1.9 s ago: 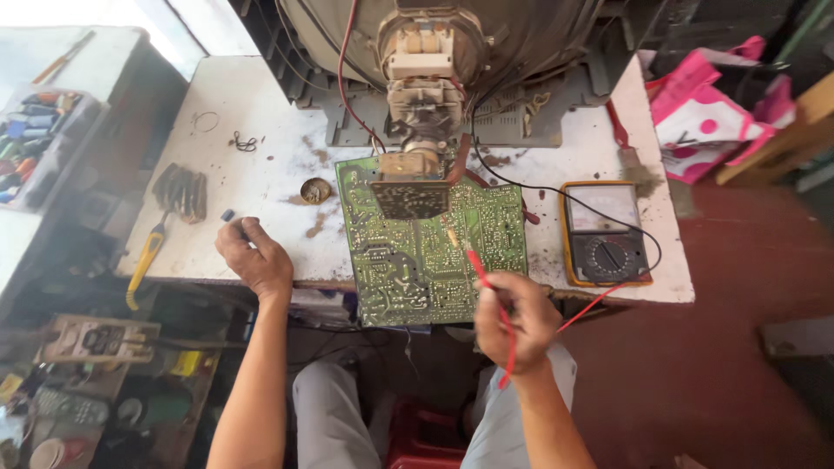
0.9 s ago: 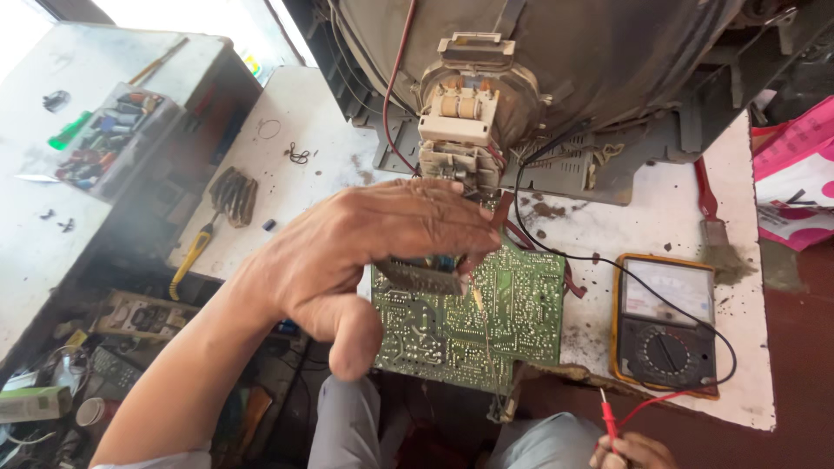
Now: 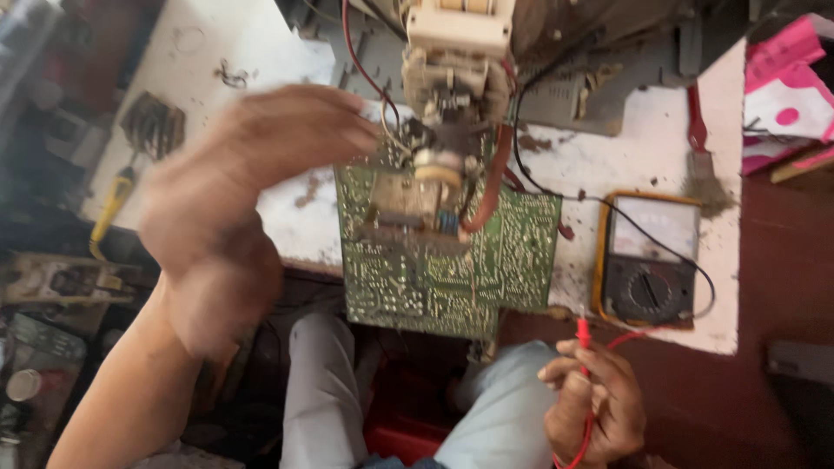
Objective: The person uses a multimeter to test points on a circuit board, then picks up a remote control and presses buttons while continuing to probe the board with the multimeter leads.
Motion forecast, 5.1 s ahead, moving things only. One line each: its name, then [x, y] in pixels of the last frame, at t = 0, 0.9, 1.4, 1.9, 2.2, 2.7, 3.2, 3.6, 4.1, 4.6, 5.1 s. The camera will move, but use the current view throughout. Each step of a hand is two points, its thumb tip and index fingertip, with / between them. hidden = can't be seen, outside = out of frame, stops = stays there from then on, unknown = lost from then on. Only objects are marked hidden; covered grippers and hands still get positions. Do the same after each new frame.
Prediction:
red multimeter probe: [584, 341] [552, 382] [534, 352] [531, 340] [543, 349] [474, 294] [464, 277] [457, 277] [460, 283] [454, 281] [449, 281]
left hand: [217, 288]/[340, 157] [252, 171]/[269, 176] [263, 170]/[278, 177] [262, 170]/[277, 177] [268, 169]/[281, 179] [269, 168]/[285, 177] [268, 168]/[285, 178] [264, 167]/[280, 176] stops
right hand: [578, 375]/[591, 354] [547, 405]/[559, 389] [491, 360]/[511, 357] [497, 345]/[516, 352] [533, 368]/[534, 355] [475, 308]/[497, 326] [463, 290]/[487, 314] [457, 292]/[476, 319] [460, 295]/[479, 325] [453, 295]/[470, 324] [445, 293]/[467, 326]

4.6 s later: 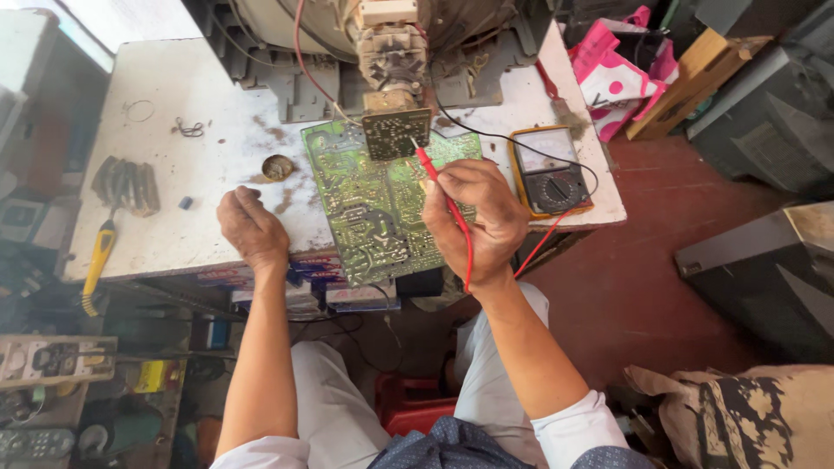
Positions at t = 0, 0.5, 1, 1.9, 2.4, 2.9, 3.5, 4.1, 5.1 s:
red multimeter probe: [427, 164] [424, 166] [427, 166] [428, 166] [433, 163] [440, 164] stops
right hand: [429, 182]/[446, 182] [424, 184]/[444, 185] [431, 182]/[446, 186] [430, 183]/[449, 188] [437, 182]/[452, 183] [443, 182]/[457, 183] stops

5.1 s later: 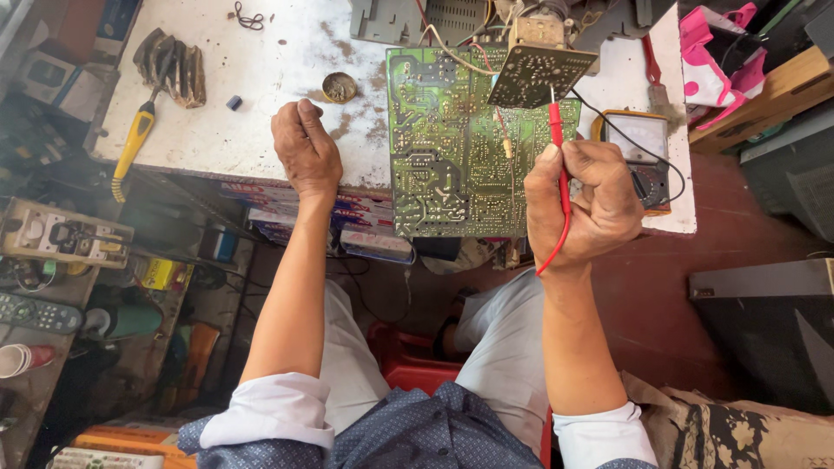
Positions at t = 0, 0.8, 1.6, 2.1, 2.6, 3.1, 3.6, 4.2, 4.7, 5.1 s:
red multimeter probe: [555, 126] [548, 128] [534, 125] [628, 183] [558, 180] [552, 139] [549, 130] [540, 124] [680, 185] [549, 209]
left hand: [305, 101]/[317, 117] [302, 102]/[314, 118] [292, 104]/[302, 120] [299, 104]/[307, 120] [300, 103]/[309, 119] [300, 102]/[310, 118] [301, 103]/[311, 119] [290, 102]/[300, 119] [295, 102]/[304, 120] [300, 103]/[308, 121]
right hand: [550, 151]/[567, 156] [541, 151]/[563, 154] [523, 150]/[550, 158] [627, 202]/[646, 202] [555, 197]/[582, 190] [542, 159]/[569, 162] [538, 153]/[567, 155] [526, 150]/[558, 152] [669, 207]/[683, 207] [549, 217]/[559, 207]

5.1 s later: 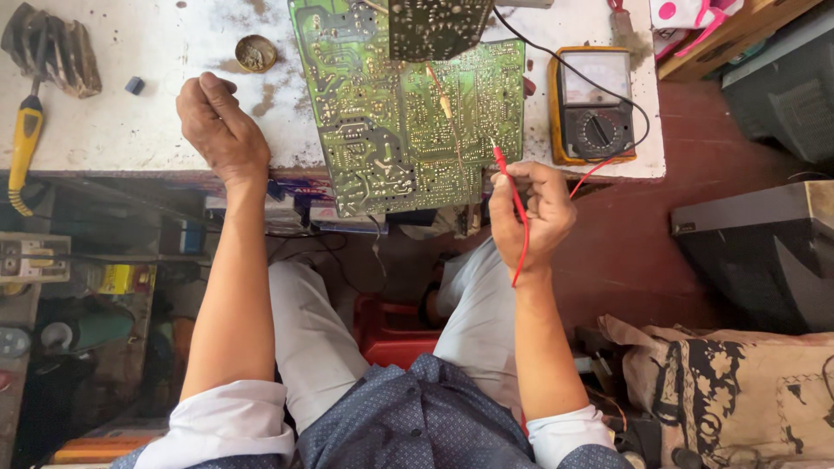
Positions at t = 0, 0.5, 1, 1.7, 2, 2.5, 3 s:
red multimeter probe: [503, 169] [525, 183] [543, 210] [597, 232] [605, 236] stops
right hand: [504, 178]/[514, 167] [507, 196]/[512, 185] [528, 223]/[535, 217] [582, 237]/[586, 235] [589, 241]/[594, 241] stops

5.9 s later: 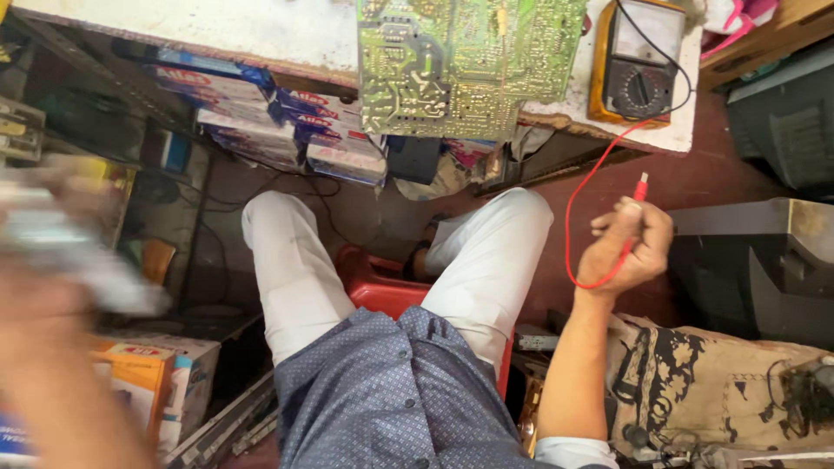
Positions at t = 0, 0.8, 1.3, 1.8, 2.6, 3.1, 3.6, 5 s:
red multimeter probe: [639, 198] [651, 221] [645, 219] [642, 220] [639, 219] [636, 219] [624, 213] [616, 199]
black remote control in plastic wrap: [72, 248] [435, 206] [440, 215] [440, 221] [433, 236] [425, 235] [418, 233] hidden
left hand: [68, 225]/[47, 200] [423, 217]/[439, 180] [439, 231]/[449, 186] [441, 238]/[449, 198] [432, 248]/[440, 210] [432, 254]/[434, 209] [419, 259]/[424, 207] unknown
right hand: [635, 204]/[630, 201] [647, 227]/[640, 226] [641, 226]/[633, 224] [637, 227]/[630, 225] [630, 229]/[628, 227] [627, 227]/[624, 226] [615, 219]/[613, 215] [607, 207]/[606, 204]

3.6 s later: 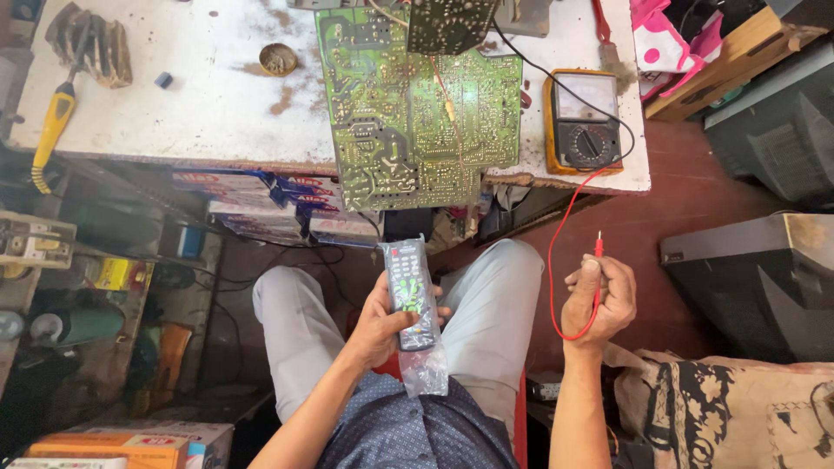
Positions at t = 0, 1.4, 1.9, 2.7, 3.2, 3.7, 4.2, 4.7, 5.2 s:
red multimeter probe: [598, 254] [589, 242] [594, 245] [506, 214] [572, 181] [549, 178] [535, 185] [539, 173] [548, 142]
right hand: [590, 261]/[589, 258] [582, 250]/[581, 247] [586, 252]/[584, 248] [466, 222]/[490, 219] [539, 183]/[554, 185] [518, 186]/[529, 180] [504, 191]/[514, 187] [505, 184]/[515, 181] [510, 158]/[522, 152]

